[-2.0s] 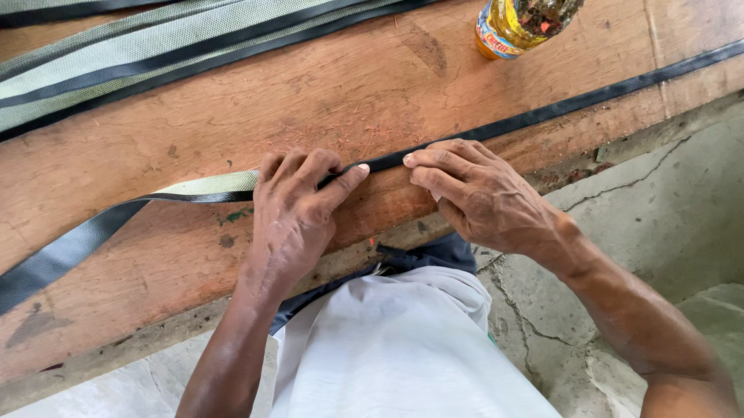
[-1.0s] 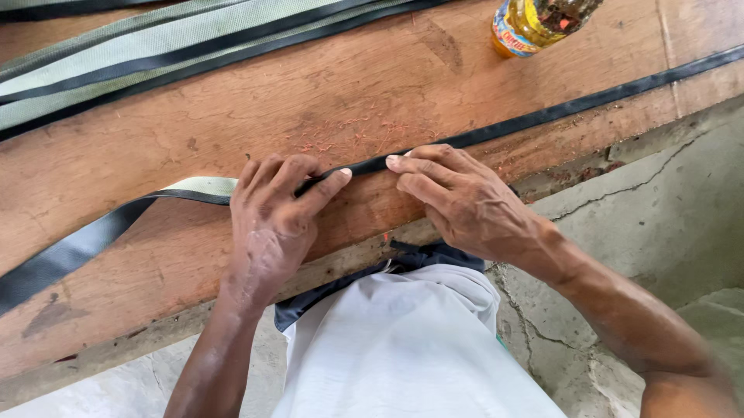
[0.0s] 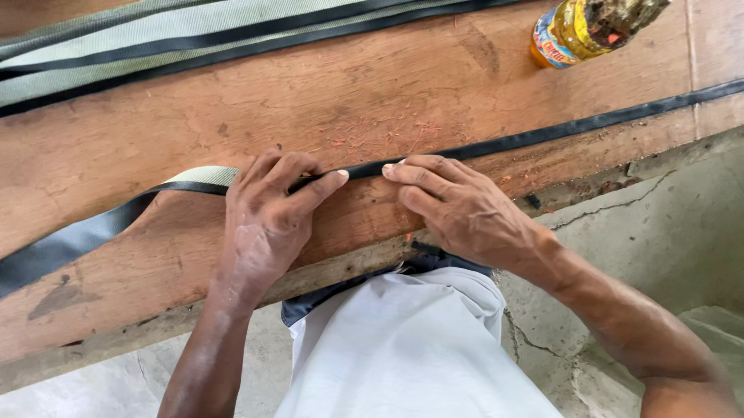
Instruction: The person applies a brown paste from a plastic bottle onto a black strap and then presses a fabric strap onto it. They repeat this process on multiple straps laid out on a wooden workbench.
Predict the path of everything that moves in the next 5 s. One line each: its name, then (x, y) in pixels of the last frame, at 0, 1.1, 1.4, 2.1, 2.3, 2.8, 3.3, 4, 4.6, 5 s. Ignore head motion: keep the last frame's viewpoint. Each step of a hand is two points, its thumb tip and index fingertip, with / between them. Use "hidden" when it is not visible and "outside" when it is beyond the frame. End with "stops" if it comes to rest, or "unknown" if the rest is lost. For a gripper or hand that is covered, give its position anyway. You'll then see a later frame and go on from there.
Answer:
long black folded strap: (366, 170) (342, 174) (343, 176) (323, 185) (315, 186) (308, 189) (300, 190) (487, 163) (463, 172) (449, 177)
left hand: (304, 188)/(341, 177) (317, 205)/(338, 182) (290, 206)/(318, 184) (285, 222)/(313, 196) (264, 213)/(292, 196) (251, 225)/(279, 200) (244, 214)/(278, 203) (425, 194)/(456, 168) (391, 193)/(438, 181) (401, 199)/(434, 182)
right hand: (416, 227)/(401, 197) (387, 220)/(382, 205) (400, 217)/(378, 199) (363, 227)/(336, 195) (371, 219)/(330, 194) (376, 222)/(328, 196) (351, 224)/(324, 185) (586, 168)/(584, 141) (502, 196)/(488, 169) (488, 207)/(467, 174)

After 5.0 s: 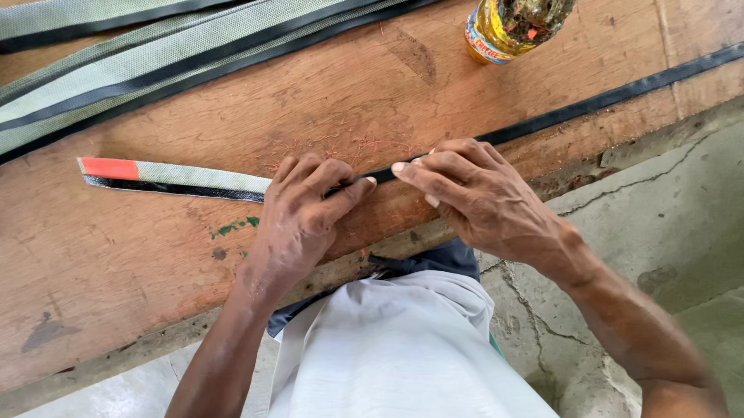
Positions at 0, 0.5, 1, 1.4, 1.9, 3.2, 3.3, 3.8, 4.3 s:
long black folded strap: (385, 175) (366, 173) (363, 173) (355, 171) (332, 181) (307, 192) (309, 192) (362, 174) (369, 174)
left hand: (342, 202)/(370, 182) (319, 196)/(347, 180) (311, 208)/(337, 187) (313, 211)/(336, 185) (270, 215)/(302, 195) (264, 232)/(280, 205) (266, 230)/(280, 204) (223, 231)/(252, 211) (225, 226)/(258, 211)
right hand: (428, 201)/(400, 171) (418, 211)/(399, 194) (418, 201)/(386, 184) (386, 206)/(361, 185) (394, 211)/(370, 197) (361, 222)/(327, 198) (354, 220)/(316, 197) (334, 229)/(292, 206) (304, 239)/(271, 196)

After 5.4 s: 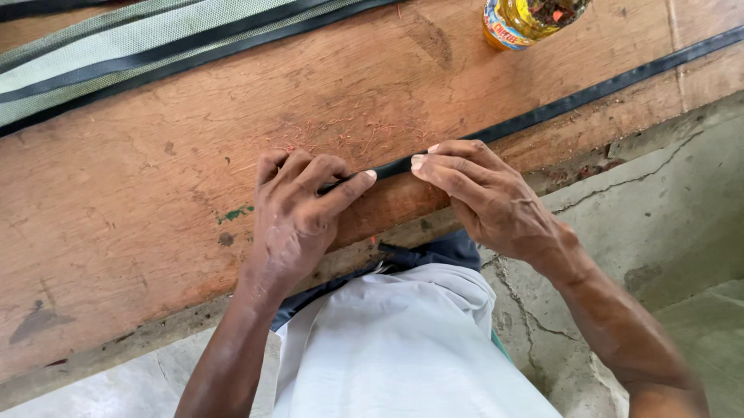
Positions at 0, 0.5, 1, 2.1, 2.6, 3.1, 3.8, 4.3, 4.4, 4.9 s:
long black folded strap: (500, 130) (489, 131) (491, 129) (466, 133) (461, 134) (457, 137) (458, 137) stops
left hand: (334, 195)/(369, 179) (339, 201)/(364, 179) (336, 199)/(362, 178) (302, 204)/(329, 183) (300, 198)/(327, 181) (277, 203)/(312, 186) (268, 199)/(299, 186) (277, 197)/(286, 183) (270, 198)/(285, 184) (283, 193)/(292, 181)
right hand: (443, 188)/(417, 167) (433, 196)/(407, 172) (417, 205)/(386, 176) (386, 202)/(358, 174) (373, 209)/(359, 182) (375, 233)/(335, 183) (347, 213)/(325, 189) (314, 198)/(315, 185) (326, 185)/(325, 180) (317, 197)/(317, 182)

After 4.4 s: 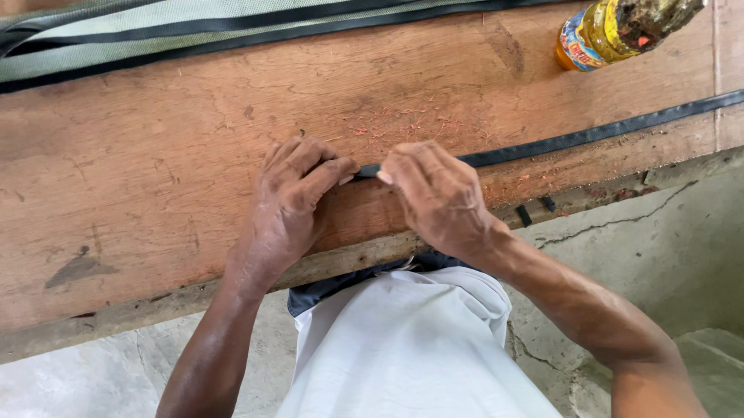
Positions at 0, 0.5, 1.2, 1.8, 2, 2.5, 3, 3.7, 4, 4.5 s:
long black folded strap: (523, 150) (526, 150) (512, 154) (510, 152) (507, 153) (501, 155) (519, 137) (541, 121) stops
plastic glue bottle with yellow label: (622, 29) (622, 29) (622, 29) (622, 29) (622, 29) (622, 29) (622, 29) (539, 75) (423, 135) (367, 104)
left hand: (329, 180)/(350, 167) (342, 177)/(355, 166) (311, 194)/(346, 178) (322, 199)/(340, 182) (343, 169)/(337, 169) (342, 173)/(332, 168) (311, 149)/(325, 155) (466, 218)/(472, 165) (466, 230)/(470, 190) (451, 232)/(454, 177)
right hand: (384, 176)/(385, 170) (375, 186)/(379, 171) (405, 202)/(375, 175) (406, 214)/(368, 173) (408, 213)/(368, 171) (403, 218)/(357, 180) (424, 191)/(399, 165) (497, 119)/(566, 29) (407, 174)/(402, 96) (368, 156)/(340, 81)

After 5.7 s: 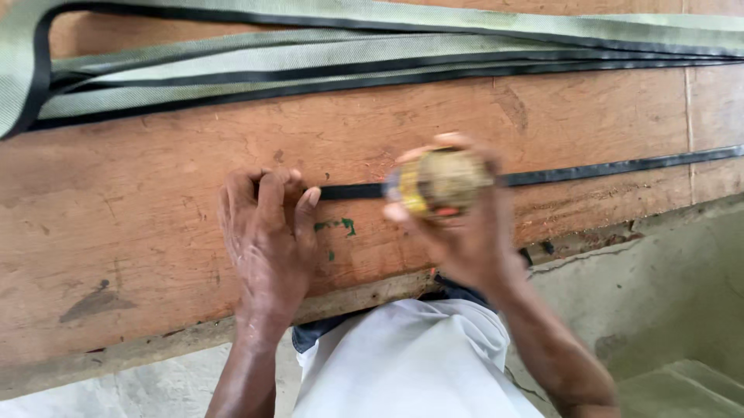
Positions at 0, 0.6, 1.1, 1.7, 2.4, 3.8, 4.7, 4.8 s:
long black folded strap: (523, 178) (545, 176) (527, 175) (571, 173) (460, 184) (389, 204) (413, 204) (353, 209)
plastic glue bottle with yellow label: (439, 182) (644, 162) (603, 167) (506, 179) (531, 183) (454, 198) (308, 208) (407, 198)
left hand: (316, 198)/(306, 191) (310, 198)/(300, 195) (292, 201)/(282, 195) (299, 199)/(291, 193) (387, 185)/(378, 168) (285, 205)/(272, 196) (258, 213)/(250, 201) (234, 214)/(231, 207)
right hand: (393, 207)/(442, 146) (565, 168)/(659, 144) (550, 176)/(627, 143) (468, 203)/(518, 161) (490, 203)/(546, 161) (423, 216)/(456, 170) (334, 198)/(330, 174) (402, 184)/(396, 172)

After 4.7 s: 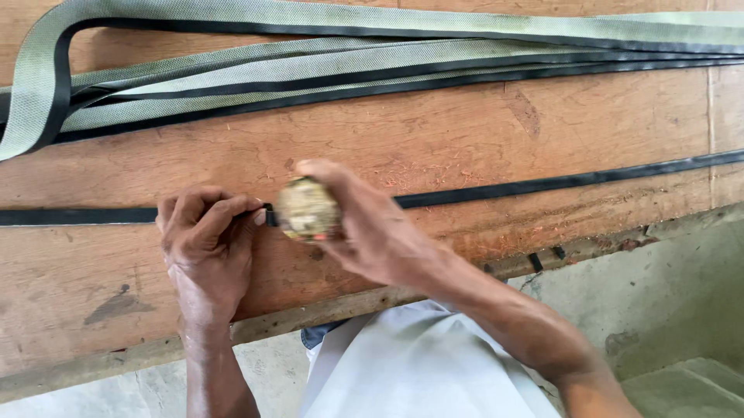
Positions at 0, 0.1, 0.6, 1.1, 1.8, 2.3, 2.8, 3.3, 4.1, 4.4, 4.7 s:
long black folded strap: (413, 201) (351, 208) (405, 200) (449, 195) (443, 197) (430, 194) (435, 196) (377, 208) (375, 206) (352, 209) (396, 198)
plastic glue bottle with yellow label: (305, 209) (406, 196) (459, 205) (590, 186) (660, 174) (504, 188) (498, 197) (436, 205) (436, 194) (592, 153) (492, 187)
left hand: (257, 213)/(248, 201) (231, 216)/(229, 208) (361, 206)/(350, 192) (292, 203)/(291, 188) (346, 211)/(341, 202) (324, 209)/(321, 195) (324, 212)/(324, 197) (278, 215)/(282, 210) (314, 229)/(311, 217) (300, 225)/(305, 210) (364, 212)/(366, 196)
right hand: (331, 198)/(328, 172) (400, 182)/(394, 169) (433, 229)/(489, 177) (539, 192)/(615, 156) (599, 177)/(678, 147) (473, 201)/(505, 153) (470, 219)/(500, 176) (410, 220)/(463, 174) (413, 220)/(455, 169) (527, 159)/(608, 123) (469, 205)/(519, 163)

